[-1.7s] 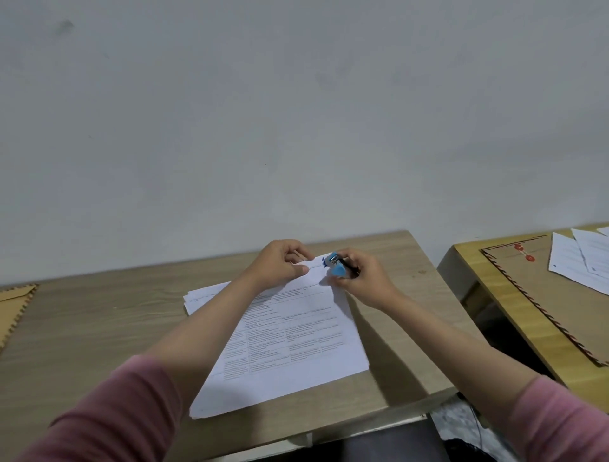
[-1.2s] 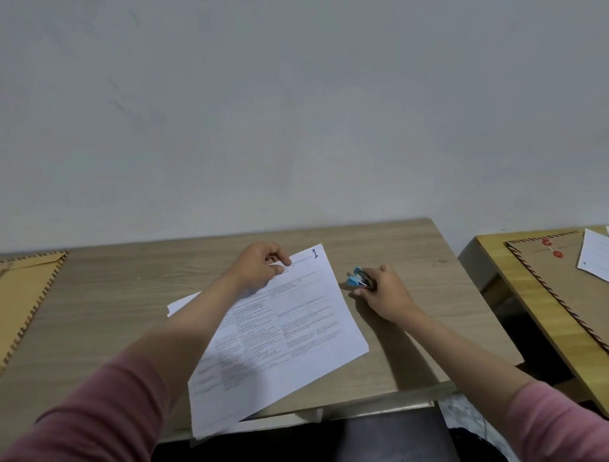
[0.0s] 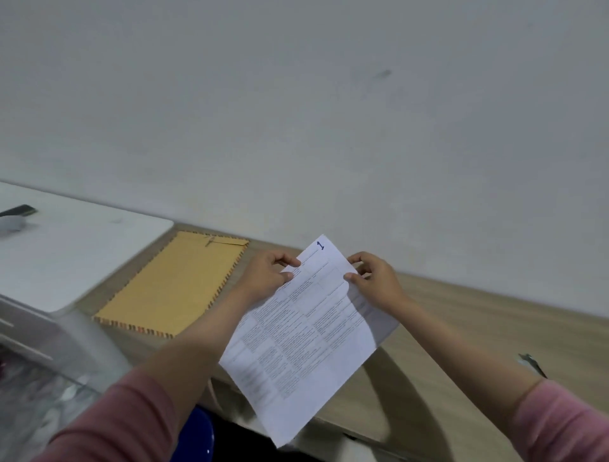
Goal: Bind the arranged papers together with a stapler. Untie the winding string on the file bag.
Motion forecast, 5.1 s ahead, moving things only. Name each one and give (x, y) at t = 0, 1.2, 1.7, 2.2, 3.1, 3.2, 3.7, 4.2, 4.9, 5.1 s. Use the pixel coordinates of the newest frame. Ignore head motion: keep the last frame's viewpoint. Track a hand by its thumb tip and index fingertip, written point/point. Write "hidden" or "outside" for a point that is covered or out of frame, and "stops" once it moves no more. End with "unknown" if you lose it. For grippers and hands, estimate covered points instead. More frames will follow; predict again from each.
stack of printed white papers: (303, 338) (262, 328) (259, 317) stops
yellow string-tie file bag with striped border: (176, 283) (176, 283) (172, 287) (168, 296) (167, 295) stops
left hand: (291, 276)/(298, 267) (239, 287)/(241, 267) (190, 286)/(183, 263) (181, 291)/(178, 264) stops
right hand: (346, 276)/(346, 267) (287, 273)/(281, 266) (216, 255)/(221, 248) (201, 243)/(207, 239) (204, 243)/(204, 243) (205, 243)/(205, 244) (216, 242)/(212, 238) (222, 249)/(221, 254) (191, 246)/(189, 253) (203, 252)/(201, 257)

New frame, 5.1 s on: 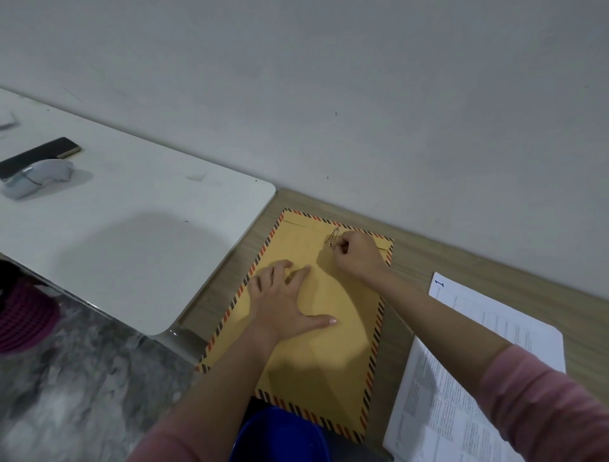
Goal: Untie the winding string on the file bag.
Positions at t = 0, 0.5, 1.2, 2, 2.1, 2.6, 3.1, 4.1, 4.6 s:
left hand: (336, 319)/(308, 263) (342, 324)/(313, 257) (341, 324)/(313, 258) (343, 285)/(318, 238) (343, 289)/(318, 240) (342, 293)/(318, 244) (342, 293)/(320, 243) (344, 294)/(319, 243) (342, 307)/(318, 243)
right hand: (341, 248)/(337, 255) (343, 219)/(335, 222) (368, 234)/(359, 222) (335, 242)/(336, 237) (337, 245)/(339, 239) (347, 252)/(348, 256) (343, 217)/(344, 218) (348, 268)/(350, 268) (338, 263)/(341, 260)

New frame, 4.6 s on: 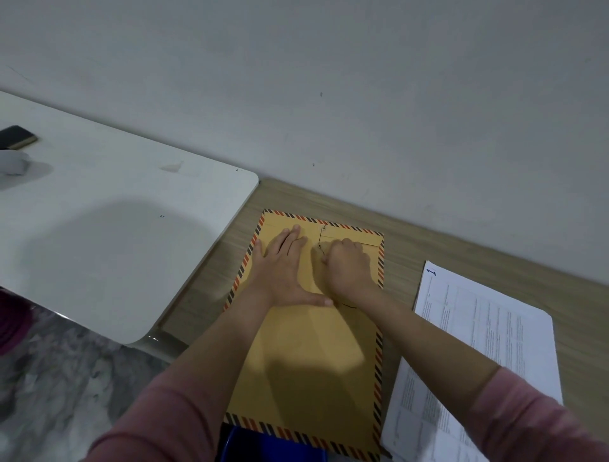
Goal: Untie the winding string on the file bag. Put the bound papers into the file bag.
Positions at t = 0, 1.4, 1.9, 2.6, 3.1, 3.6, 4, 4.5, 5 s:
stack of printed white papers: (474, 371) (474, 371) (474, 371) (474, 371) (474, 371) (474, 371) (474, 371) (474, 371) (461, 383)
yellow string-tie file bag with striped border: (304, 319) (300, 322) (298, 331) (287, 340) (295, 328) (321, 282) (320, 281) (319, 281) (314, 281)
left hand: (334, 301)/(306, 234) (319, 304)/(299, 234) (310, 313)/(300, 239) (306, 329)/(310, 252) (334, 321)/(333, 263) (333, 311)/(352, 253) (406, 328)/(397, 278) (411, 339)/(398, 289) (402, 338)/(394, 288)
right hand: (328, 255)/(331, 252) (311, 246)/(310, 251) (369, 202)/(365, 201) (340, 266)/(340, 253) (407, 265)/(388, 254) (430, 302)/(435, 288) (417, 331)/(427, 314) (422, 328)/(426, 311) (469, 307)/(474, 276)

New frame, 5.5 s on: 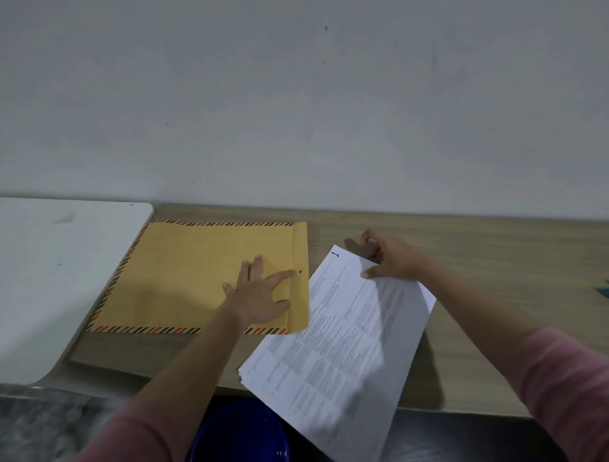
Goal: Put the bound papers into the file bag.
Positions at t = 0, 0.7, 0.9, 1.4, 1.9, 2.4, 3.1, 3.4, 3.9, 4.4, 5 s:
stack of printed white papers: (341, 352) (330, 366) (335, 361) (353, 371) (370, 373) (396, 367) (407, 365) (417, 365) (457, 322) (432, 291) (420, 275)
yellow string-tie file bag with striped border: (206, 276) (210, 280) (212, 283) (211, 283) (220, 287) (224, 277) (227, 279) (227, 281) (232, 286) (247, 282) (256, 281)
left hand: (288, 300)/(292, 268) (294, 296)/(295, 273) (297, 287)/(296, 269) (305, 292)/(304, 267) (311, 296)/(314, 271) (302, 290)/(308, 274) (297, 289)/(311, 281) (299, 296)/(307, 282) (323, 312)/(306, 279) (328, 318)/(312, 282) (317, 330)/(329, 276)
right hand: (364, 277)/(364, 249) (380, 319)/(375, 296) (387, 310)/(378, 291) (409, 330)/(401, 297) (420, 332)/(415, 289) (447, 328)/(443, 285) (455, 321)/(449, 286) (471, 329)/(457, 284) (539, 308)/(532, 267) (520, 284)/(506, 249) (503, 278)/(494, 248)

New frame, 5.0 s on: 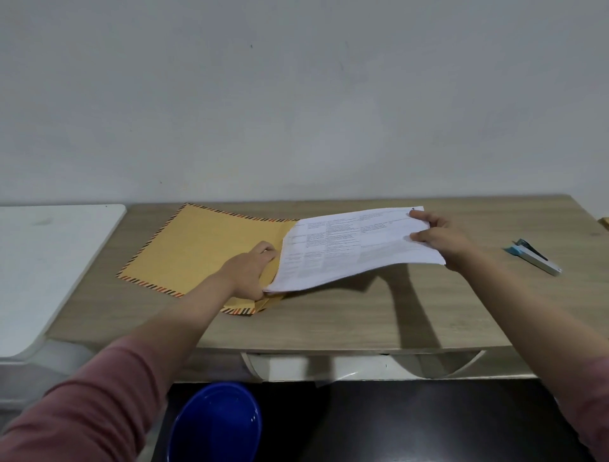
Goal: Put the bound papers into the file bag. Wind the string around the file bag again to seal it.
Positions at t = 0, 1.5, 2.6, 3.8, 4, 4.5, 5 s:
stack of printed white papers: (354, 246) (320, 260) (326, 263) hidden hidden hidden hidden
yellow string-tie file bag with striped border: (211, 257) (231, 256) (243, 262) (248, 268) stops
left hand: (266, 296)/(277, 252) (279, 280)/(291, 264) (314, 270)/(315, 241) (307, 283)/(300, 247) (309, 282)/(305, 245) (306, 283)/(301, 249) (307, 282)/(317, 260)
right hand: (412, 238)/(407, 216) (362, 251)/(364, 226) (327, 248)/(328, 237) (318, 267)/(320, 263) (319, 274)/(318, 265) (332, 260)/(329, 251) (336, 258)/(331, 255)

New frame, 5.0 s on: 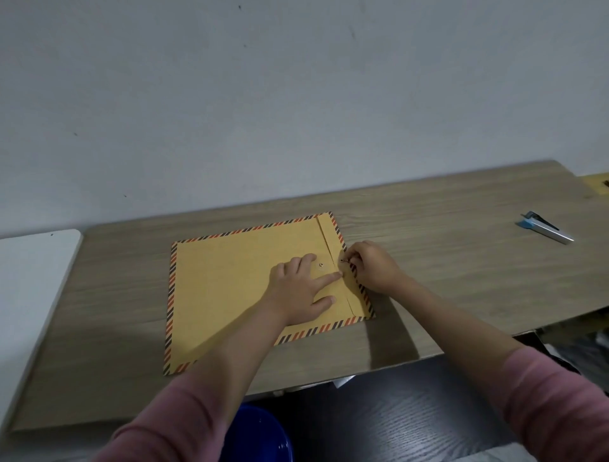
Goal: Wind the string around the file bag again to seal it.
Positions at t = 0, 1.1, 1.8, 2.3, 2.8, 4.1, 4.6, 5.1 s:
yellow string-tie file bag with striped border: (262, 288) (234, 297) (226, 296) (228, 306) (201, 342) (206, 342) (217, 342) (232, 328)
left hand: (335, 293)/(340, 265) (312, 291)/(309, 264) (308, 292)/(282, 254) (296, 296)/(272, 262) (253, 316)/(232, 288) (259, 304)/(226, 279) (220, 296)/(203, 258) (237, 284)/(217, 237)
right hand: (357, 259)/(349, 256) (337, 265)/(340, 259) (308, 260)/(307, 251) (302, 247)/(305, 245) (242, 244)/(240, 242) (222, 215)/(227, 216) (252, 231)/(253, 235) (256, 273)/(256, 279)

